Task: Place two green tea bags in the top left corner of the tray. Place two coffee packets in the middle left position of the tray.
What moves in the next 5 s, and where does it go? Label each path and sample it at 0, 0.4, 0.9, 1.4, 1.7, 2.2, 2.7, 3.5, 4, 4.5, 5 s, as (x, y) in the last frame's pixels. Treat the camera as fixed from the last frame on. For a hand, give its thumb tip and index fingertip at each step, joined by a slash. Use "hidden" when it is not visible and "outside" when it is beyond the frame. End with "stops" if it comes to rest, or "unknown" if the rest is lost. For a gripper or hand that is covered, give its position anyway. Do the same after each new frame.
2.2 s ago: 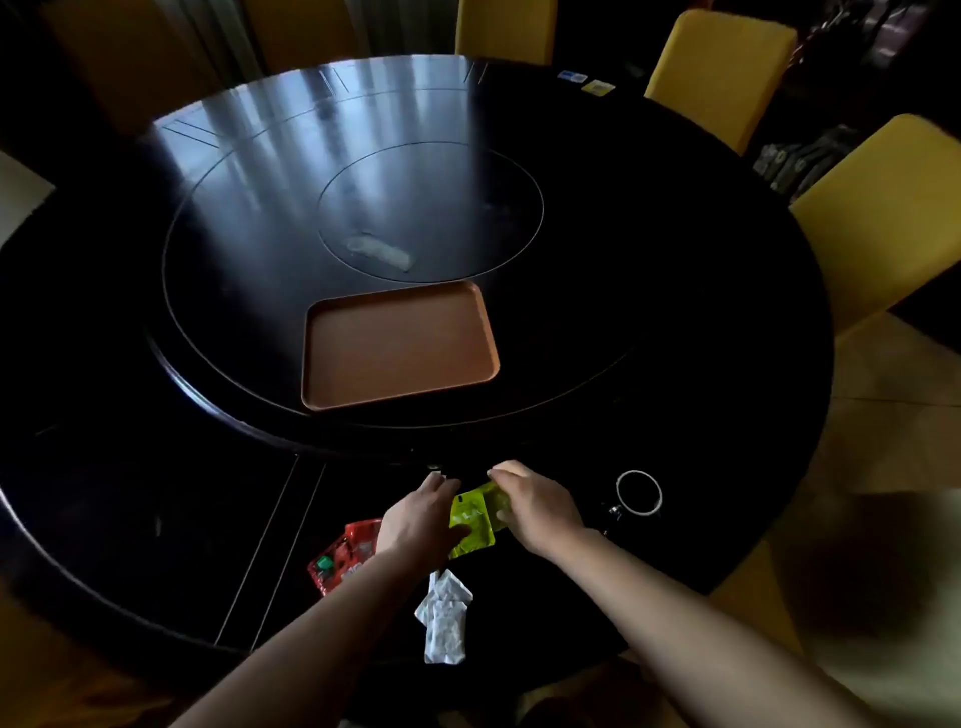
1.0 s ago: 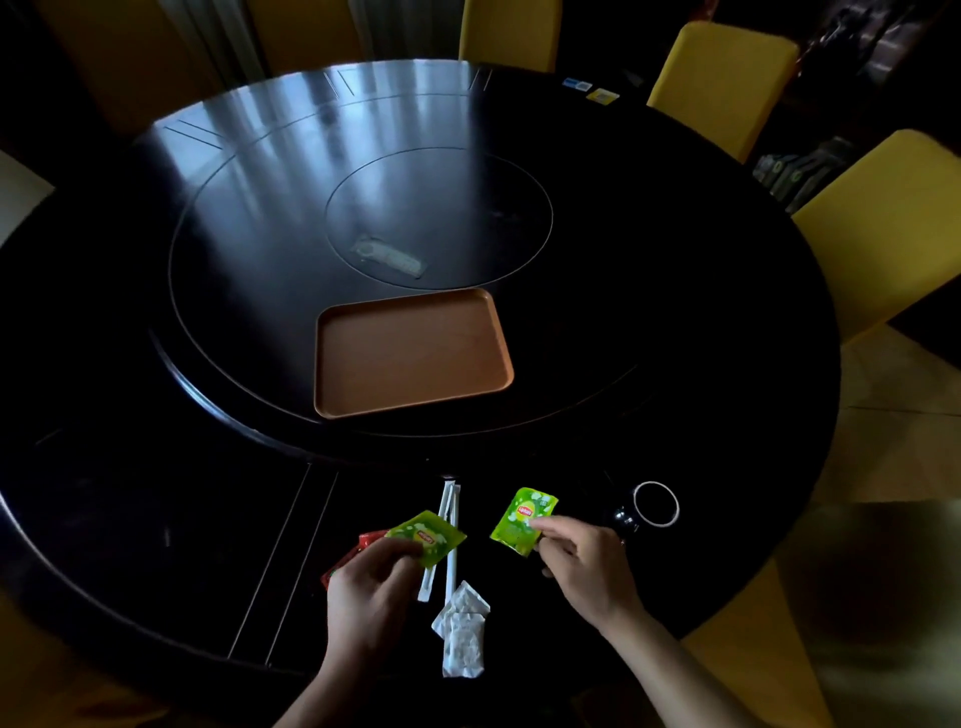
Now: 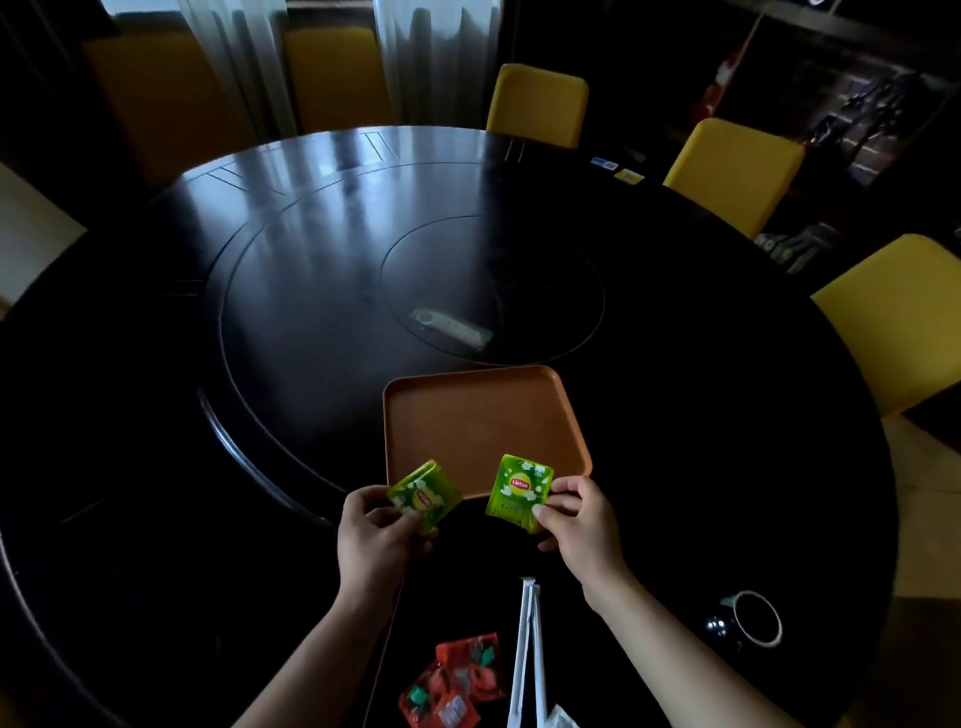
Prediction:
green tea bag: (425, 494) (436, 435) (441, 437) (432, 425) (430, 422) (414, 406) stops
green tea bag: (520, 491) (507, 418) (491, 411) (484, 414) (484, 413) (458, 400) stops
red coffee packet: (437, 702) (437, 702) (437, 702) (437, 702) (437, 702) (437, 702) (437, 702) (437, 702) (442, 719) outside (433, 715)
left hand: (416, 516)/(397, 495) (434, 445)/(413, 433) (433, 421)/(427, 404) (439, 463)/(437, 445) (447, 453)/(443, 435) (434, 431)/(430, 417) (433, 430)/(432, 410) (429, 508)/(429, 487) outside/(418, 675) outside/(422, 703) (409, 718)/(406, 722)
right hand: (539, 508)/(551, 490) (529, 426)/(534, 413) (506, 413)/(510, 400) (486, 432)/(488, 410) (484, 426)/(491, 408) (457, 412)/(460, 391) (451, 410)/(451, 392) (489, 460)/(489, 447) (499, 688)/(501, 641) (501, 671)/(477, 651) (485, 657)/(485, 654)

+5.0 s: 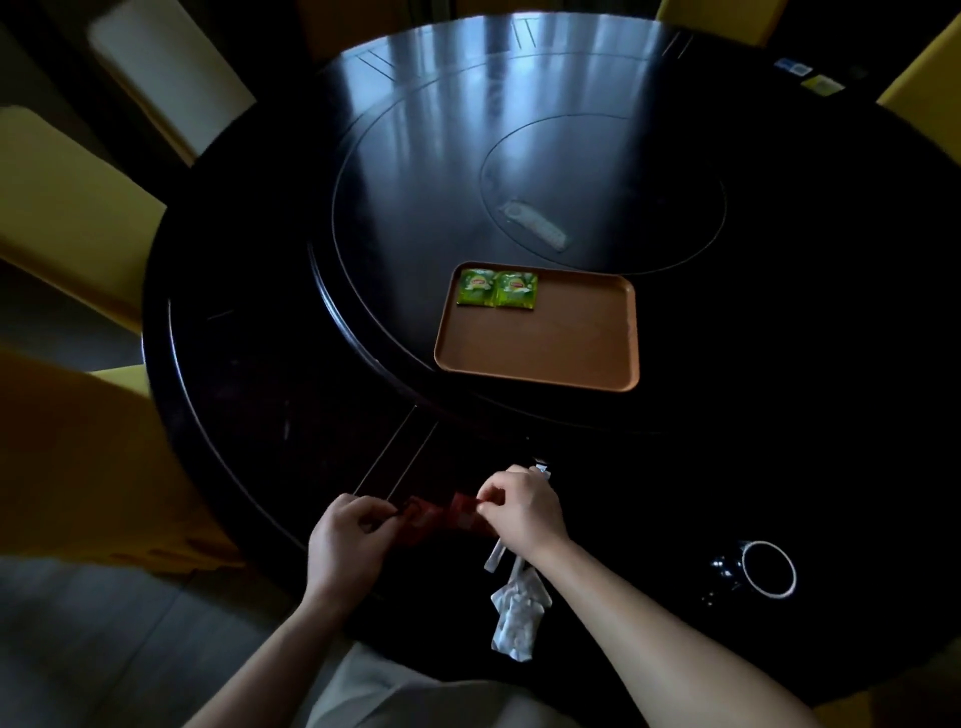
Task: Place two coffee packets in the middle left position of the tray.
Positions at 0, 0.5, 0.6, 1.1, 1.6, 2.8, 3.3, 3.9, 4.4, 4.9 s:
red coffee packet: (417, 519) (433, 419) (447, 393) (478, 326) (479, 337) (489, 341) (487, 343) (487, 335) (478, 332) (470, 324)
red coffee packet: (467, 513) (504, 428) (511, 401) (541, 318) (539, 349) (538, 350) (537, 346) (537, 344) (528, 341) (511, 329)
left hand: (402, 519)/(397, 518) (426, 421)/(422, 420) (441, 398)/(435, 396) (471, 340)/(464, 343) (463, 370)/(473, 352) (487, 359)/(497, 347) (489, 364)/(488, 337) (493, 352)/(494, 345) (482, 358)/(489, 345) (465, 357)/(476, 338)
right hand: (478, 503)/(479, 501) (519, 428)/(521, 425) (525, 405)/(528, 402) (551, 326)/(547, 321) (569, 352)/(561, 340) (547, 358)/(547, 339) (542, 354)/(546, 339) (535, 349)/(541, 334) (530, 347)/(532, 336) (511, 334)/(514, 324)

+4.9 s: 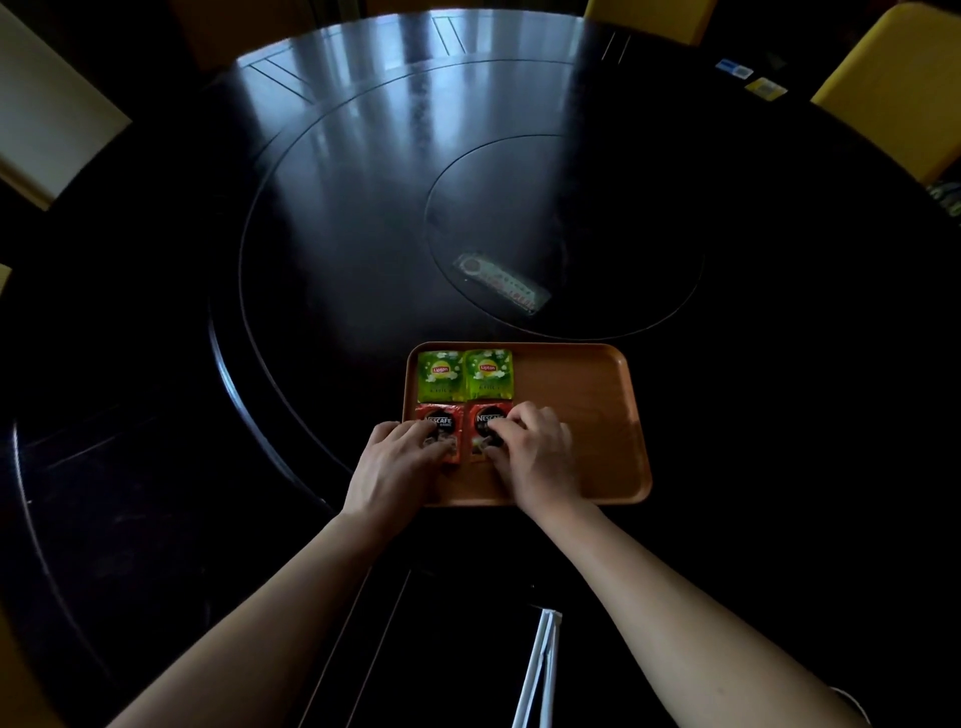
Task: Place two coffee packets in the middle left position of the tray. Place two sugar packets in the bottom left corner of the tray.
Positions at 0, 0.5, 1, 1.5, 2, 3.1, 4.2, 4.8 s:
brown and white sugar packet: hidden hidden hidden outside outside outside (432, 675) (478, 478)
brown and white sugar packet: outside outside outside outside outside outside (554, 670) (565, 532)
left hand: (439, 480)/(449, 453) (444, 472)/(452, 444) (443, 468)/(451, 439) (456, 565)/(462, 544) outside outside (417, 655)/(419, 660) (487, 490)/(470, 486)
right hand: (492, 441)/(493, 425) (492, 442)/(495, 423) (494, 442)/(498, 420) (539, 502)/(544, 483) outside outside (553, 677)/(566, 683) (573, 531)/(576, 527)

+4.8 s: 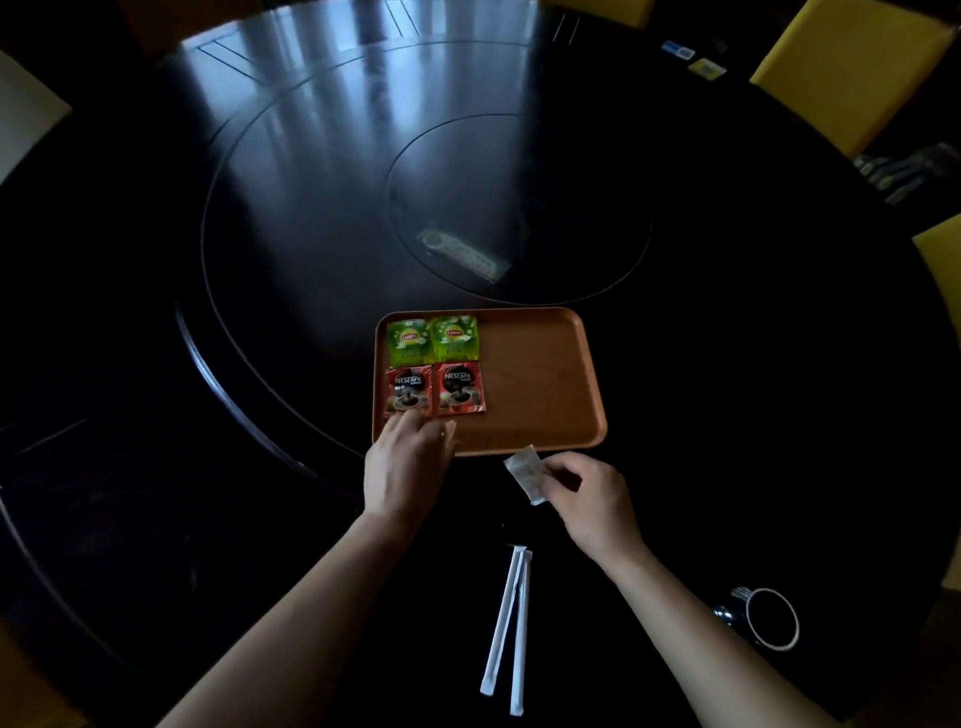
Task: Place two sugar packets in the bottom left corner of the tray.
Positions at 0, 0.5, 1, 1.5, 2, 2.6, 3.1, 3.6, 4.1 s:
brown and white sugar packet: (447, 432) (439, 448) (464, 438) (433, 430) (430, 434) (426, 437) stops
brown and white sugar packet: (529, 474) (512, 445) (520, 438) (516, 426) (516, 438) (518, 418) (501, 431) (474, 433) (465, 433)
left hand: (455, 439)/(439, 439) (445, 483)/(435, 443) (455, 450)/(465, 438) (417, 435)/(425, 412) (430, 473)/(431, 450) (420, 471)/(430, 447) (419, 484)/(429, 445) (425, 479)/(430, 446) (419, 488)/(426, 445)
right hand: (535, 471)/(538, 468) (521, 447)/(524, 438) (524, 438)/(530, 434) (531, 432)/(528, 423) (538, 439)/(529, 430) (558, 412)/(553, 399) (525, 441)/(498, 421) (485, 448)/(485, 432) (474, 444)/(475, 430)

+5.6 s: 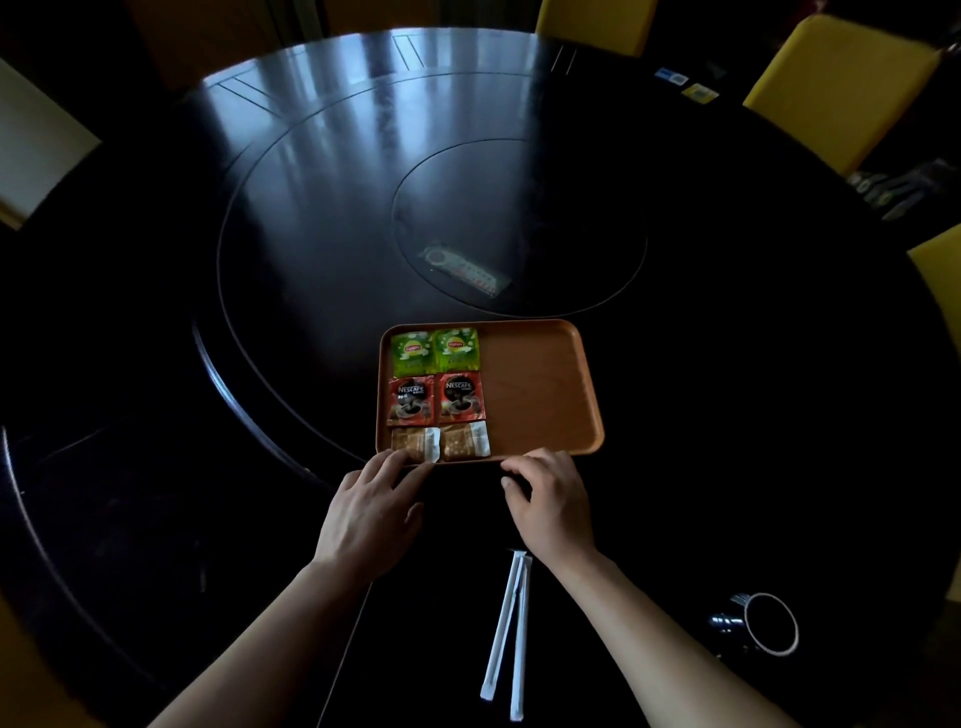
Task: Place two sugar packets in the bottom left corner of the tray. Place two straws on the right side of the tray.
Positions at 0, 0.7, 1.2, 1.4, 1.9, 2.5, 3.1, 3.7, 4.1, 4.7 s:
paper-wrapped straw: (503, 624) (503, 624) (496, 614) (495, 620) (480, 615) (486, 549) (521, 385) (527, 385) (526, 386) (519, 384)
paper-wrapped straw: (521, 638) (521, 638) (522, 637) (522, 644) (536, 634) (564, 520) (563, 382) (548, 389) stops
left hand: (423, 507)/(430, 458) (512, 648)/(480, 634) (482, 626)/(470, 631) (476, 630)/(467, 634) (473, 630)/(472, 636) (469, 572)/(472, 560) (520, 399)/(521, 389) (531, 404)/(528, 379) (532, 426)/(529, 386) (531, 427)/(532, 382)
right hand: (507, 482)/(506, 467) (524, 643)/(551, 652) (517, 640)/(546, 639) (515, 640)/(536, 637) (534, 636)/(543, 651) (567, 530)/(576, 546) (561, 380)/(568, 389) (553, 399)/(553, 379) (547, 402)/(545, 383) (550, 397)/(542, 374)

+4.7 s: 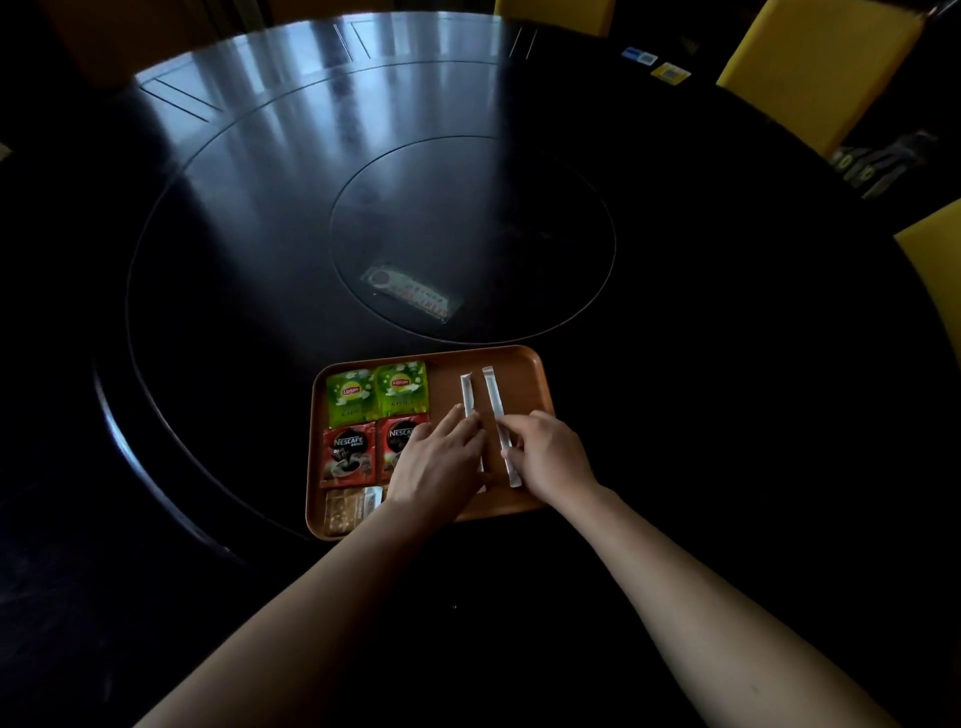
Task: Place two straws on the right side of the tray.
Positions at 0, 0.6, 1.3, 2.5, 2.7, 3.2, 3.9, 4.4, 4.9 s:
paper-wrapped straw: (473, 425) (493, 262) stops
paper-wrapped straw: (502, 426) (515, 263) stops
brown rectangular tray: (431, 440) (431, 440) (434, 439) (443, 379) (452, 335) (465, 273) (466, 274) (466, 257) (467, 224)
left hand: (488, 476)/(487, 422) (464, 467)/(458, 433) (308, 478)/(310, 479) (324, 402)/(332, 401) (338, 355)/(346, 356) (364, 294)/(372, 295) (400, 341)/(368, 312) (392, 314)/(376, 285) (396, 273)/(382, 251)
right hand: (507, 442)/(498, 414) (526, 432)/(529, 410) (555, 446)/(567, 445) (566, 396)/(570, 402) (566, 358)/(571, 365) (565, 298)/(569, 303) (540, 337)/(567, 317) (536, 320)/(560, 300) (533, 277)/(558, 261)

